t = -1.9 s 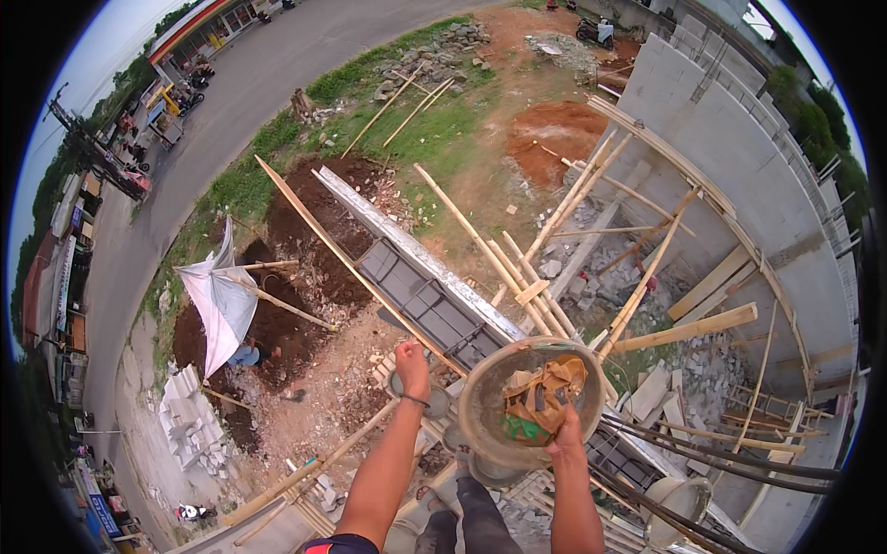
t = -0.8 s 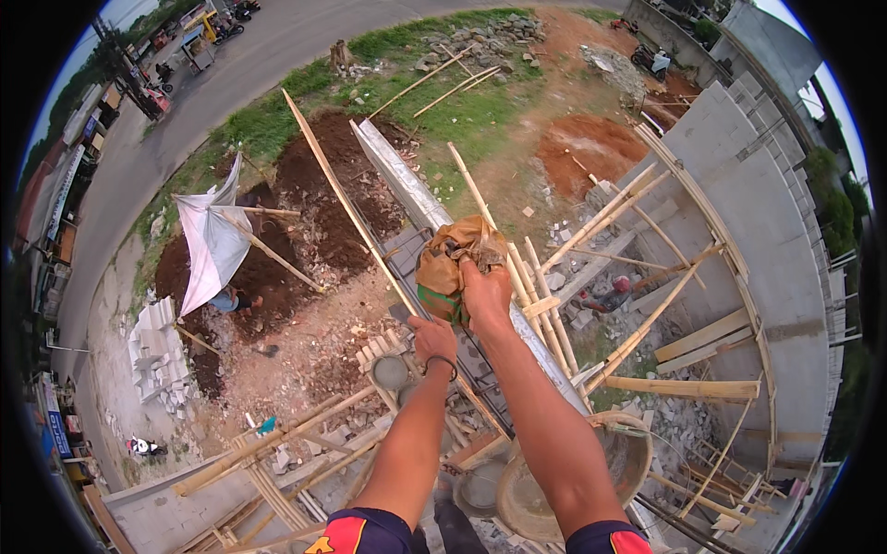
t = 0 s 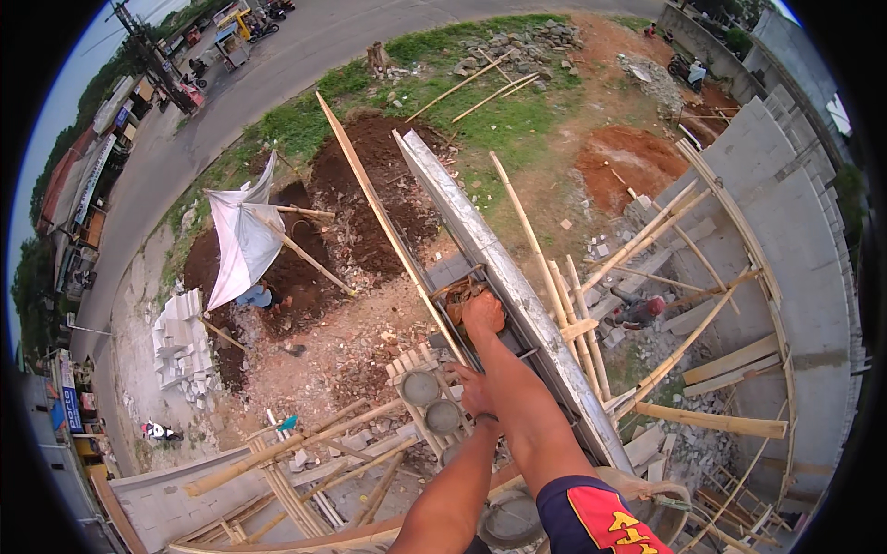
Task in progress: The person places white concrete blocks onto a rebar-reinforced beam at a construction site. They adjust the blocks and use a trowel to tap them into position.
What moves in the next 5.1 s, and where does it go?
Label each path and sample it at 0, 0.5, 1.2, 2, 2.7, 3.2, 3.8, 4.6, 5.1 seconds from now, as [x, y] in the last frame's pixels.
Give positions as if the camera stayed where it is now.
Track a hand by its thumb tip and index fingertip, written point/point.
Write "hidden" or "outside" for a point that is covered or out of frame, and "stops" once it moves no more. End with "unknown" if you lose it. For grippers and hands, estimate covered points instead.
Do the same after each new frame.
crumpled brown and green paper cement bag: [464, 298] [458, 273] [447, 275] [443, 276] [441, 284] [439, 279] [442, 280] [446, 277] [452, 281]
left hand: [494, 363]/[464, 370] [496, 367]/[466, 371] [493, 375]/[463, 379] [491, 378]/[458, 378] [491, 382]/[456, 384] [490, 376]/[458, 378] [489, 380]/[454, 385] [485, 371]/[455, 376] [481, 370]/[453, 376]
right hand: [474, 296]/[478, 300] [451, 287]/[474, 266] [455, 287]/[469, 276] [460, 280]/[432, 260] [442, 284]/[437, 281] [439, 293]/[426, 267] [448, 315]/[429, 278] [453, 305]/[446, 288] [456, 321]/[455, 307]

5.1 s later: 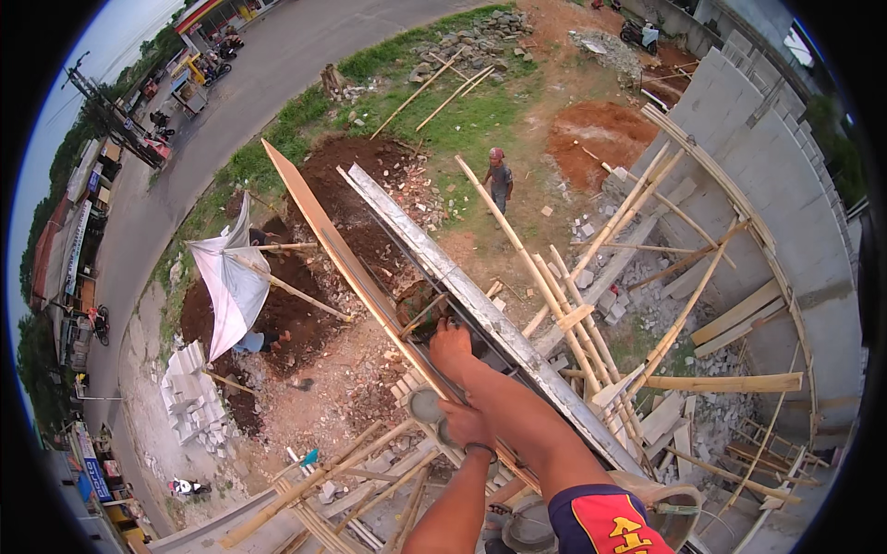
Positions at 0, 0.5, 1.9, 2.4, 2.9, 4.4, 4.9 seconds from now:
left hand: [471, 393]/[445, 402] [474, 393]/[447, 398] [462, 396]/[445, 401] [458, 395]/[436, 399] [459, 395]/[436, 400] [455, 392]/[436, 398] [452, 391]/[431, 397]
right hand: [438, 347]/[436, 331] [499, 357]/[525, 321] [492, 356]/[519, 326] [492, 354]/[517, 325] [491, 355]/[518, 325] [488, 353]/[514, 323] [486, 354]/[511, 323]

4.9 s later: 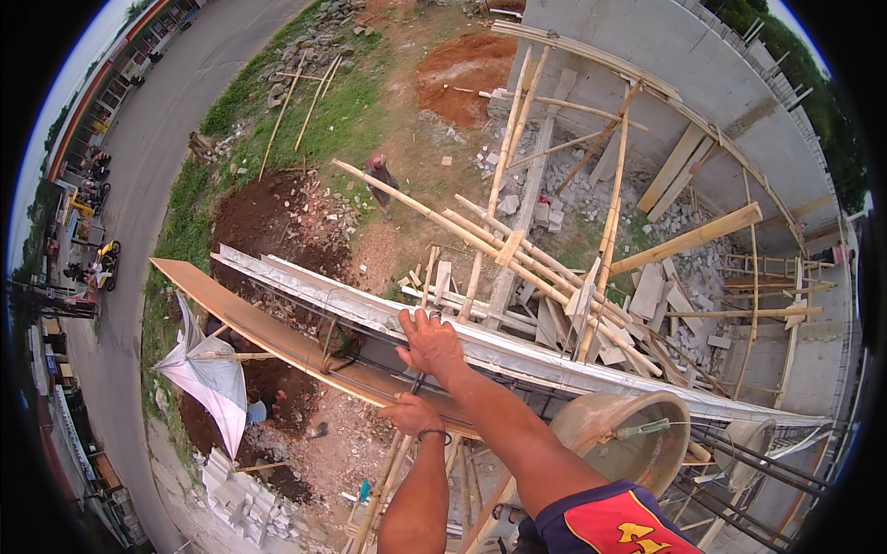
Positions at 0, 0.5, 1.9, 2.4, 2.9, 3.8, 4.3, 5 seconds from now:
left hand: [397, 394]/[384, 407] [403, 393]/[392, 405] [397, 391]/[381, 406] [406, 391]/[388, 405] [417, 389]/[396, 405] [419, 389]/[398, 405] [416, 390]/[395, 405] [409, 391]/[394, 406]

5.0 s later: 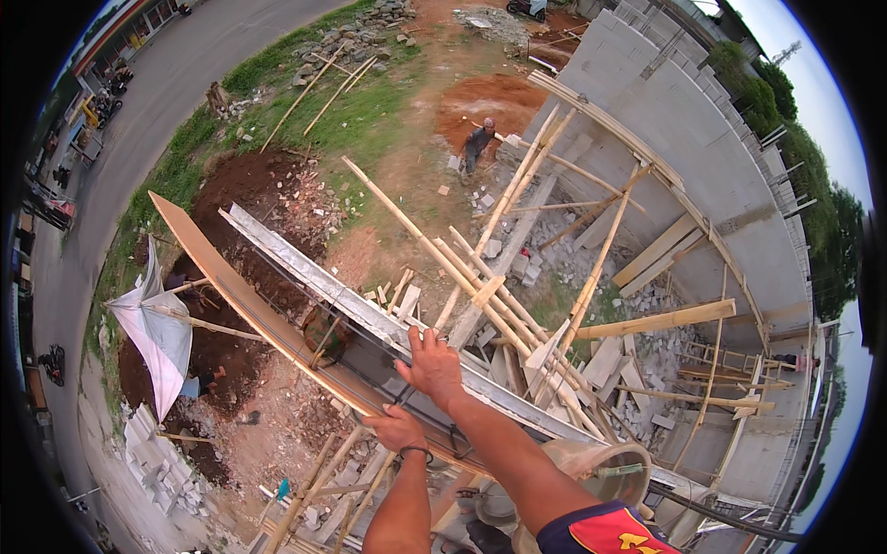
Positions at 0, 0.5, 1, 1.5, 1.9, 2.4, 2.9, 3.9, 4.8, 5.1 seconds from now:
left hand: [385, 404]/[367, 416] [383, 405]/[367, 415] [381, 406]/[364, 416] [378, 403]/[364, 414] [377, 403]/[360, 415] [386, 404]/[367, 417] [389, 404]/[369, 415] [399, 399]/[375, 409] [408, 386]/[385, 398] [412, 385]/[388, 396]
right hand: [400, 364]/[415, 330] [397, 363]/[414, 330] [396, 363]/[412, 327] [593, 297]/[600, 274] [556, 303]/[563, 289] [433, 351]/[449, 341] [437, 350]/[452, 347] [444, 343]/[459, 342] [448, 330]/[466, 327] [452, 330]/[469, 326]

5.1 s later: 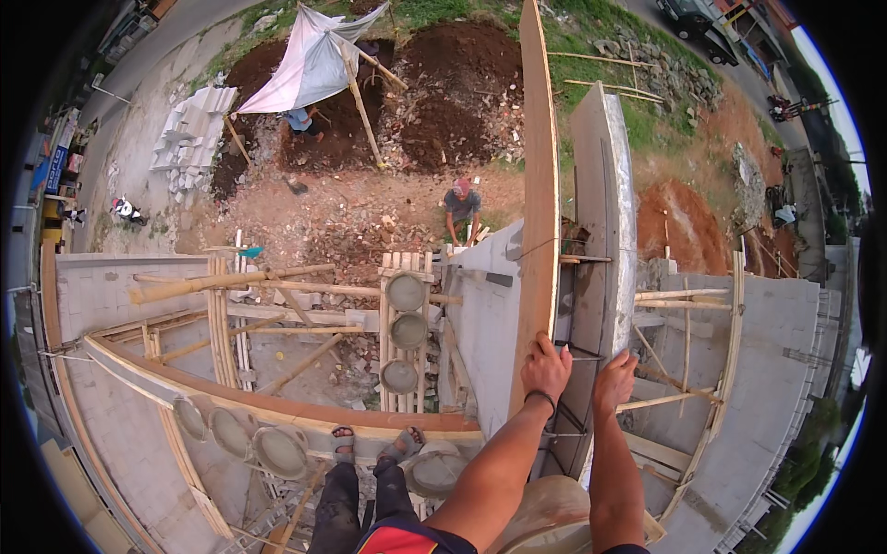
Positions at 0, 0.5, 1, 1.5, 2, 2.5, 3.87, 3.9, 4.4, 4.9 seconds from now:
left hand: [564, 348]/[540, 334] [560, 349]/[535, 333] [552, 350]/[534, 333] [548, 348]/[532, 332] [543, 346]/[532, 328] [546, 347]/[532, 325] [543, 345]/[524, 341] [544, 343]/[524, 340] [533, 309]/[506, 314] [515, 318]/[488, 329]
right hand: [627, 350]/[628, 359] [623, 352]/[623, 363] [622, 350]/[622, 361] [621, 352]/[620, 362] [620, 351]/[619, 361] [621, 351]/[619, 361] [611, 355]/[612, 366] [610, 355]/[612, 367] [599, 343]/[601, 356] [596, 341]/[598, 354]

